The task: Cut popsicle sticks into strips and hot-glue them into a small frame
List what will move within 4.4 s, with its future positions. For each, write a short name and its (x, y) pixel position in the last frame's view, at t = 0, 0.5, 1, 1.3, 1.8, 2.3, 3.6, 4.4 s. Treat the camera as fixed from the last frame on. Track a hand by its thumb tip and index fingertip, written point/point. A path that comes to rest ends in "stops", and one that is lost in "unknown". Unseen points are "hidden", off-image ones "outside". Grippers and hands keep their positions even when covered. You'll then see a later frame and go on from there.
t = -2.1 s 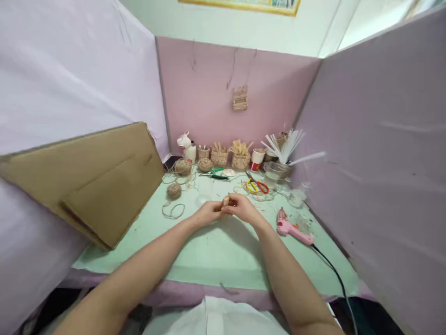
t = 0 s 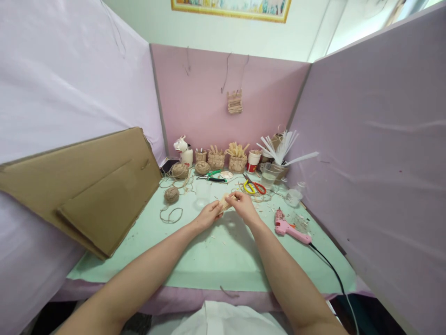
bunch of popsicle sticks: (224, 204) (229, 201) (224, 198) (218, 194) (222, 202) (222, 201) (221, 207) (222, 208)
left hand: (225, 203)/(224, 211) (226, 203)/(225, 211) (222, 200)/(222, 207) (218, 196)/(220, 202) (223, 205)/(226, 208) (224, 208)/(229, 204) (222, 212)/(227, 209) (224, 210)/(226, 209)
right hand: (226, 198)/(229, 200) (238, 188)/(240, 191) (234, 184)/(236, 188) (227, 196)/(224, 196) (223, 202)/(222, 202) (219, 204)/(219, 198) (224, 203)/(223, 203) (229, 199)/(229, 206)

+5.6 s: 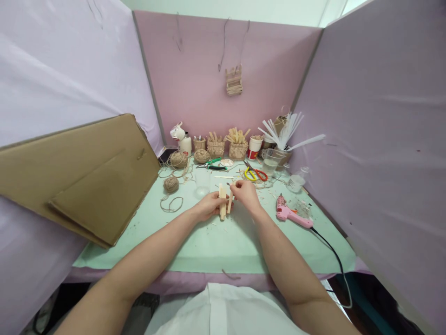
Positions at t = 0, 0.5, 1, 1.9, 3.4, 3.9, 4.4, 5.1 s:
yellow and red handled scissors: (253, 172) (253, 172) (253, 172) (253, 172) (252, 172) (251, 170) (258, 160) (243, 178)
bunch of popsicle sticks: (223, 203) (223, 212) (225, 206) stops
wooden popsicle stick: (231, 200) (230, 194) (221, 203) (232, 212) (225, 200) (222, 199) stops
left hand: (229, 201)/(229, 198) (227, 196)/(231, 192) (223, 196)/(228, 198) (233, 216)/(236, 216) (229, 192)/(230, 193) stops
right hand: (234, 186)/(235, 192) (233, 181)/(230, 185) (225, 187)/(222, 192) (234, 206)/(232, 205) (253, 164)/(255, 163) (249, 167)/(252, 163) (257, 161)/(257, 158) (226, 187)/(236, 185)

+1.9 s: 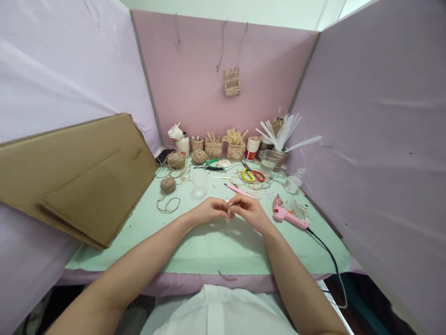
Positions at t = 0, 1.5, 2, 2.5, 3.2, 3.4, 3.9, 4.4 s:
yellow and red handled scissors: (250, 173) (249, 172) (249, 171) (255, 161) (240, 179) (242, 178) (236, 183) (224, 195)
wooden popsicle stick: (229, 213) (221, 201) (218, 200) (217, 200) (217, 200) (220, 203) (213, 204) (207, 195)
left hand: (229, 217)/(233, 216) (226, 193)/(227, 194) (223, 192)/(224, 193) (223, 191)/(224, 193) (225, 193)/(226, 194) (226, 195)/(227, 195) (222, 190)/(222, 190) (210, 183)/(213, 183)
right hand: (230, 207)/(228, 206) (250, 165)/(252, 164) (247, 167)/(249, 164) (254, 161)/(254, 159) (223, 187)/(233, 185) (226, 187)/(235, 185) (226, 190)/(231, 190) (221, 203)/(228, 198)

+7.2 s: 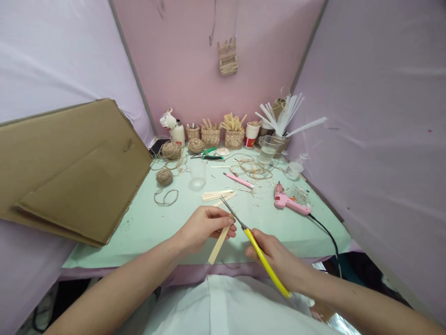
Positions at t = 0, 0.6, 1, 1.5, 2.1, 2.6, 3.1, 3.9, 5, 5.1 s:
yellow and red handled scissors: (248, 233) (260, 212) (253, 203) (249, 212) (249, 229) (248, 230) (252, 242) (248, 202) (245, 225) (245, 225)
wooden popsicle stick: (220, 243) (216, 245) (218, 242) (226, 219) (224, 219) hidden hidden (228, 207) hidden hidden
left hand: (236, 220)/(234, 223) (236, 227)/(234, 233) (238, 227)/(237, 234) (231, 216)/(230, 222) (227, 217)/(228, 222) (226, 220)/(228, 223) (226, 232)/(229, 236) (232, 207)/(232, 209) (225, 214)/(226, 219) (225, 213)/(227, 216)
right hand: (249, 249)/(257, 251) (246, 227)/(260, 229) (236, 221)/(248, 217) (241, 229)/(253, 226) (243, 247)/(252, 235) (244, 248)/(254, 240) (249, 253)/(264, 255) (237, 215)/(249, 215) (242, 236)/(254, 233) (242, 235)/(254, 235)

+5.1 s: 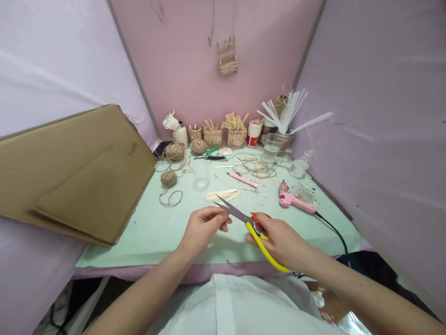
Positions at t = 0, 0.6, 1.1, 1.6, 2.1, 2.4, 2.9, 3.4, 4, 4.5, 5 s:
yellow and red handled scissors: (249, 224) (249, 207) (240, 216) (239, 217) (239, 218) (239, 218) (249, 208) (267, 199) (264, 195) (263, 193) (244, 219)
wooden popsicle stick: hidden (220, 225) (221, 222) (224, 222) (224, 223) (225, 223) (225, 223) (234, 241) (240, 234) (235, 232) (229, 228)
left hand: (229, 213)/(231, 216) (232, 204)/(232, 206) (225, 202)/(227, 202) (225, 203)/(227, 203) (223, 205)/(227, 204) (224, 205)/(226, 204) (225, 203)/(227, 204) (243, 221)/(244, 228) (242, 219)/(246, 218) (240, 215)/(241, 216) (228, 208)/(228, 208)
right hand: (246, 235)/(259, 234) (243, 217)/(253, 222) (237, 229)/(244, 223) (237, 228)/(244, 223) (235, 230)/(243, 223) (237, 229)/(244, 226) (243, 219)/(250, 225) (246, 216)/(256, 213) (242, 213)/(258, 210) (241, 204)/(253, 206) (240, 234)/(248, 228)

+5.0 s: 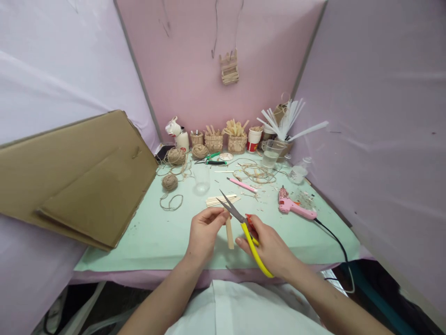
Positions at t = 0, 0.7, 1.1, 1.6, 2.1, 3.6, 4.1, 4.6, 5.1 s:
yellow and red handled scissors: (245, 224) (241, 226) (241, 226) (242, 226) (242, 226) (255, 200) (258, 199) (261, 199) (260, 207)
wooden popsicle stick: (229, 233) (230, 233) (230, 233) (230, 233) (230, 234) (233, 243) (236, 241) (236, 234) (221, 212)
left hand: (228, 212)/(229, 212) (227, 213)/(227, 212) (228, 213)/(228, 212) (227, 213)/(227, 212) (228, 215)/(228, 213) (239, 221)/(239, 226) (240, 223)/(242, 227) (240, 230)/(242, 226) (215, 200)/(216, 198)
right hand: (240, 239)/(249, 233) (235, 237)/(243, 234) (235, 237)/(245, 237) (234, 240)/(244, 235) (234, 240)/(244, 235) (239, 216)/(248, 213) (241, 216)/(250, 211) (240, 214)/(253, 210) (236, 219)/(250, 219)

